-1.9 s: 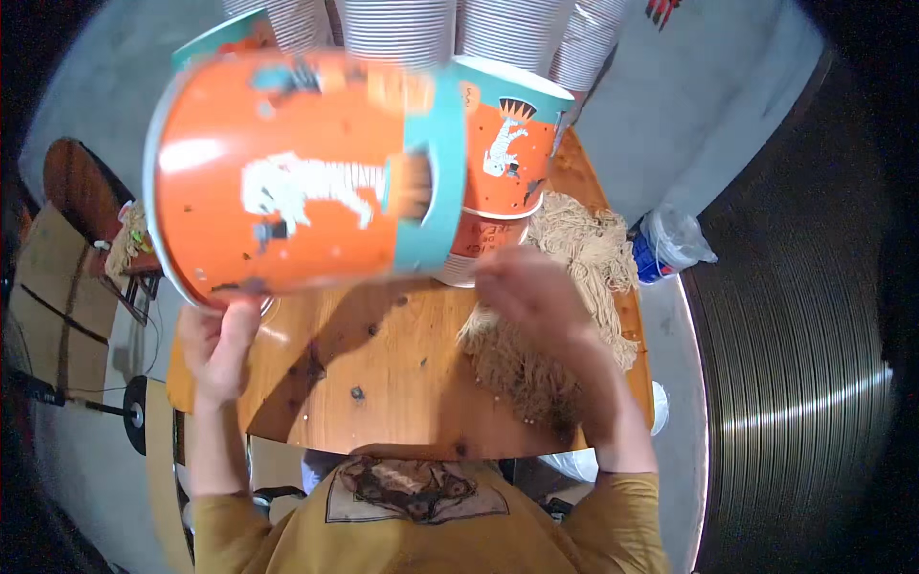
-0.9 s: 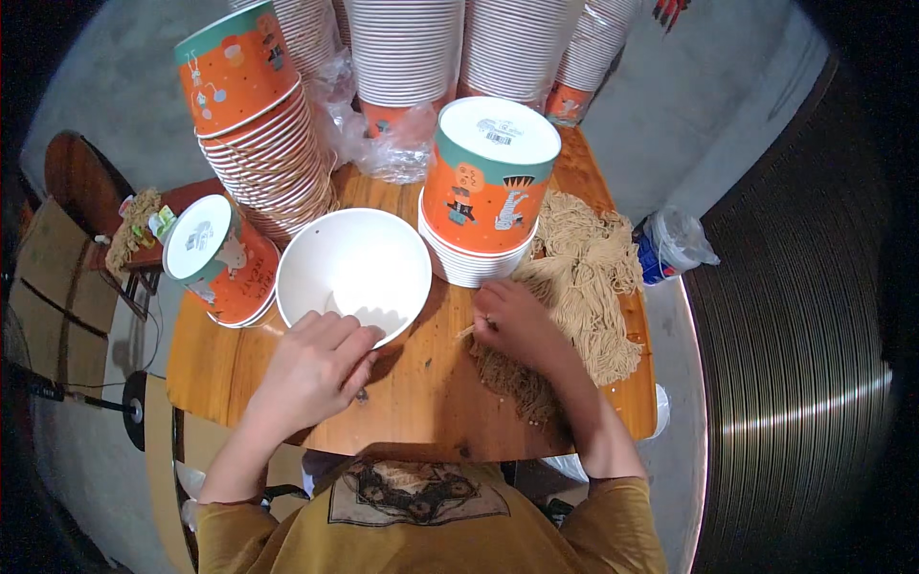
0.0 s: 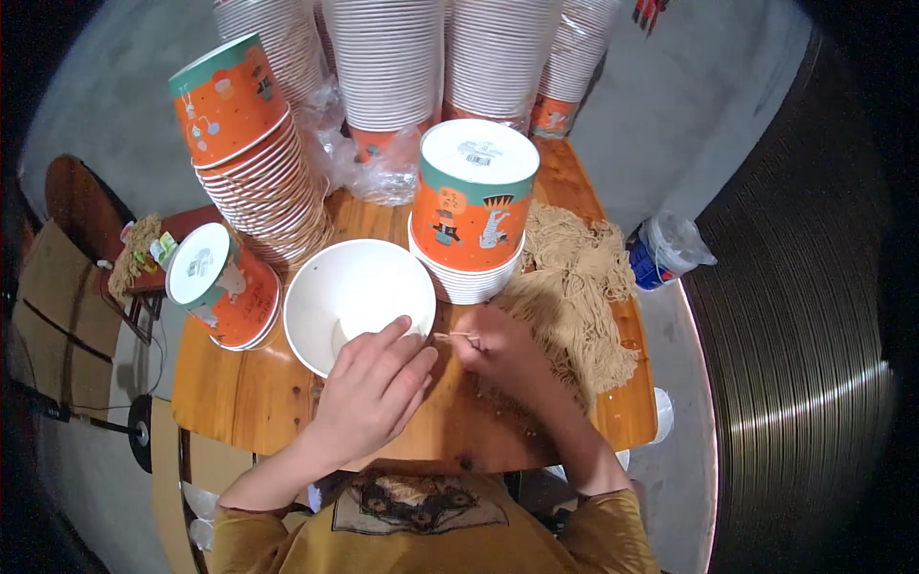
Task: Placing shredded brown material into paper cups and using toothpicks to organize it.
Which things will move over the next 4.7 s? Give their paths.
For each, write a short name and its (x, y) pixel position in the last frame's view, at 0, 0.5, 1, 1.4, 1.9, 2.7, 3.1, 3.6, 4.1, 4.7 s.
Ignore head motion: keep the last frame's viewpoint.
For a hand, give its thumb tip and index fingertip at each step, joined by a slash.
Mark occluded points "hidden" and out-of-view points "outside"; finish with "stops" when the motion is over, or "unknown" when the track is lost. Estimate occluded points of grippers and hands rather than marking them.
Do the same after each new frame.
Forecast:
orange paper bucket with white inside: (359, 309) (345, 283) (345, 283) (345, 283) (345, 283) (345, 284) (348, 289) (352, 292) (355, 286) (360, 290)
piece of tan twine: (455, 336) (450, 347) (446, 343) (375, 392) (398, 362) (403, 339) (401, 332) (406, 333) (418, 326) (408, 306)
left hand: (420, 382)/(433, 352) (410, 380)/(420, 346) (405, 375)/(408, 358) (360, 406)/(363, 382) (391, 373)/(387, 343) (368, 346)/(373, 326) (373, 347)/(389, 312) (385, 338)/(396, 322) (398, 311)/(393, 306) (408, 323)/(414, 292)
right hand: (456, 346)/(463, 338) (462, 341)/(467, 343) (472, 341)/(470, 328) (384, 396)/(388, 386) (408, 366)/(413, 359) (408, 345)/(415, 337) (408, 336)/(412, 331) (412, 334)/(417, 327) (429, 325)/(433, 318) (412, 313)/(407, 313)

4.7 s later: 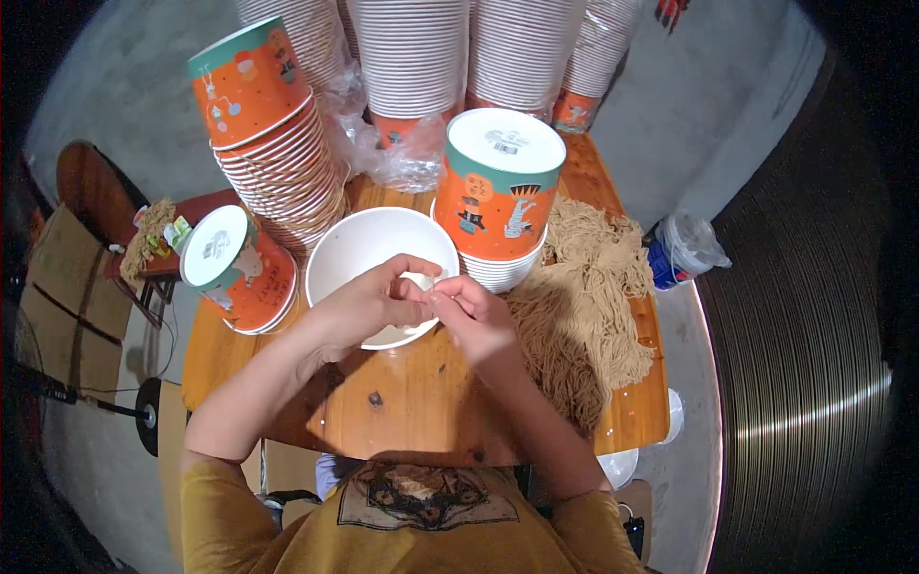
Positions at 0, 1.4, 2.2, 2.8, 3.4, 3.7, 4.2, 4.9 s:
orange paper bucket with white inside: (381, 277) (352, 272) (372, 275) (394, 272) stops
piece of tan twine: (429, 294) (408, 304) (440, 299) (426, 314) (439, 293) (425, 298) (432, 305) (432, 310)
left hand: (429, 312)/(436, 280) (406, 280)/(406, 284) (437, 301)/(441, 322) (431, 298)/(438, 301) (430, 309)/(432, 285) (426, 308)/(434, 272) (427, 315)/(420, 305) (423, 309)/(417, 304)
right hand: (433, 301)/(428, 301) (422, 312)/(416, 305) (455, 302)/(451, 286) (437, 318)/(436, 317) (435, 299)/(454, 281) (429, 307)/(441, 301) (439, 308)/(450, 310) (441, 319)/(445, 313)

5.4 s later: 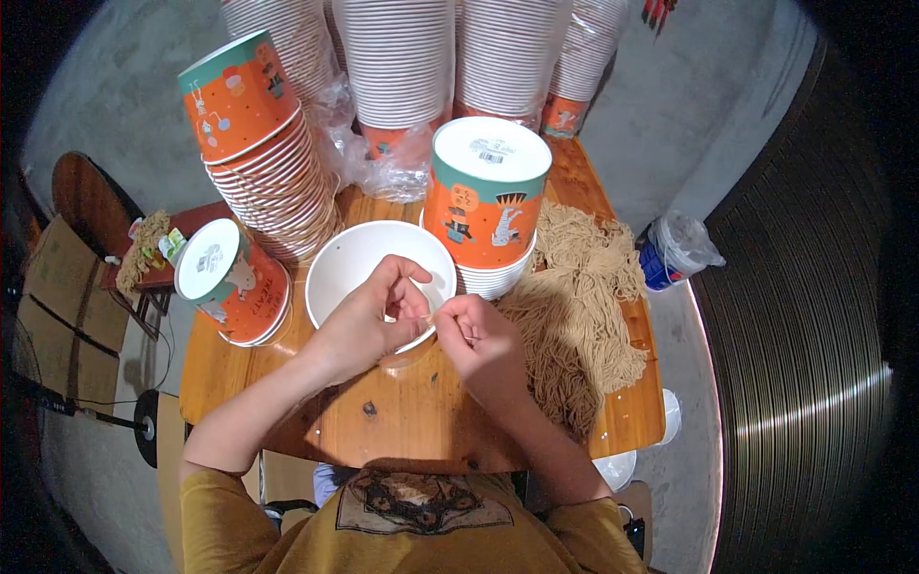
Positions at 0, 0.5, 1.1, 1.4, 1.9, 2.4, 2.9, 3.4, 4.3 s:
orange paper bucket with white inside: (381, 288) (381, 288) (381, 288) (381, 288) (381, 288) (381, 288) (381, 288) (389, 285) (417, 311)
piece of tan twine: (429, 317) (434, 316) (442, 322) (443, 324) (441, 325) (438, 331) (442, 329) (440, 336) (421, 337)
left hand: (423, 324)/(426, 287) (428, 320)/(425, 281) (433, 322)/(428, 291) (434, 323)/(430, 291) (432, 331)/(436, 294) (420, 330)/(421, 322) (420, 324)/(418, 321) (417, 320)/(413, 318) (366, 377)/(385, 364)
right hand: (440, 320)/(447, 320) (452, 326)/(451, 316) (451, 319)/(447, 325) (452, 320)/(450, 320) (446, 323)/(452, 316) (452, 333)/(458, 327) (455, 339)/(457, 323) (449, 347)/(459, 339) (438, 327)/(442, 320)

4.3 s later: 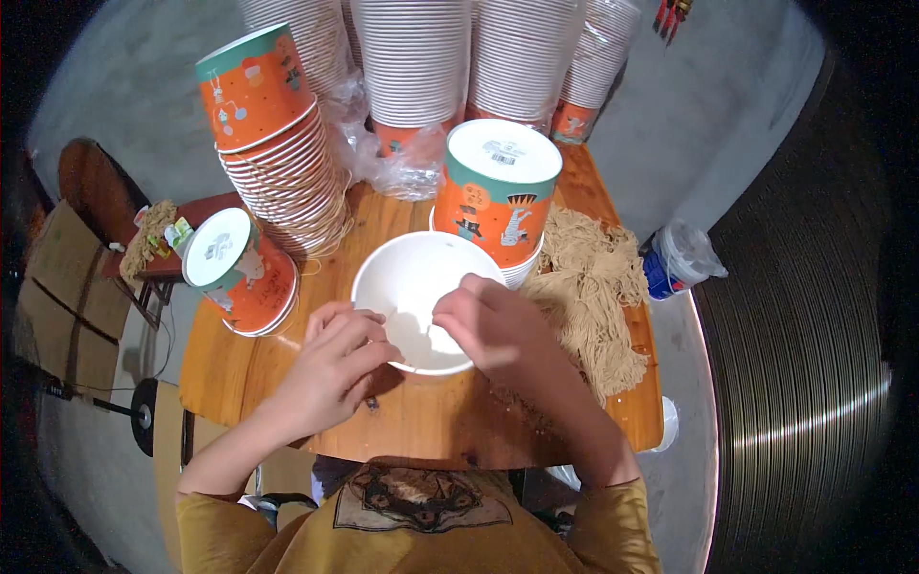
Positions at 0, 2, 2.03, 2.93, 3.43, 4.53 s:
orange paper bucket with white inside: (428, 303) (404, 307) (404, 307) (404, 307) (410, 305) (390, 299)
piece of tan twine: (429, 330) (446, 290) (444, 291) (409, 289) (471, 281) (445, 262)
left hand: (373, 368)/(392, 357) (400, 343)/(404, 289) (419, 351)/(418, 287) (466, 323)/(462, 302) (460, 326)/(454, 307) (412, 356)/(431, 313)
right hand: (447, 321)/(451, 315) (526, 263)/(503, 248) (508, 262)/(487, 248) (477, 333)/(474, 289) (485, 342)/(490, 333) (455, 339)/(463, 334)

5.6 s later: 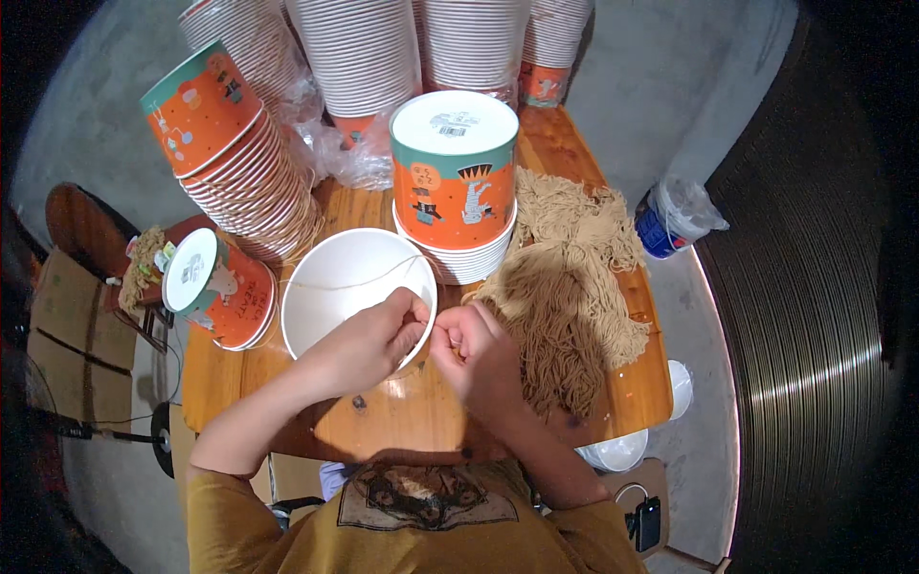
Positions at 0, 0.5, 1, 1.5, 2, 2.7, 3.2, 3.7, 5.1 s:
orange paper bucket with white inside: (359, 301) (357, 302) (345, 307) (340, 305) (351, 307) stops
piece of tan twine: (408, 260) (408, 261) (401, 265) (402, 265) (398, 269) (404, 269) (432, 295) (417, 283) (450, 305)
left hand: (423, 326)/(411, 325) (420, 329)/(412, 323) (418, 334)/(414, 323) (411, 333)/(405, 326) (399, 318)/(393, 315) (419, 326)/(428, 300) (427, 300)/(426, 305) (439, 318)/(440, 320) (439, 313)/(444, 300)
right hand: (436, 334)/(447, 327) (437, 330)/(443, 328) (436, 332)/(439, 331) (435, 332)/(439, 333) (437, 332)/(438, 327) (418, 306)/(421, 307) (458, 319)/(454, 302) (450, 289)/(440, 278) (467, 315)/(467, 310)

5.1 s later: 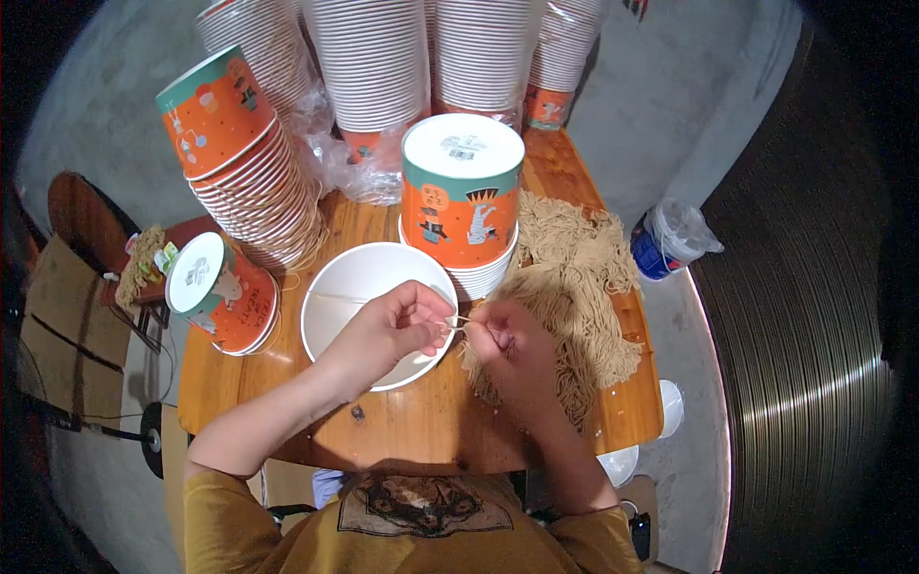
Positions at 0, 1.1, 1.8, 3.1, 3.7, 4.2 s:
left hand: (441, 329)/(446, 316) (435, 326)/(451, 288) (440, 331)/(445, 320) (453, 331)/(449, 301) (458, 330)/(458, 296) (459, 332)/(462, 296)

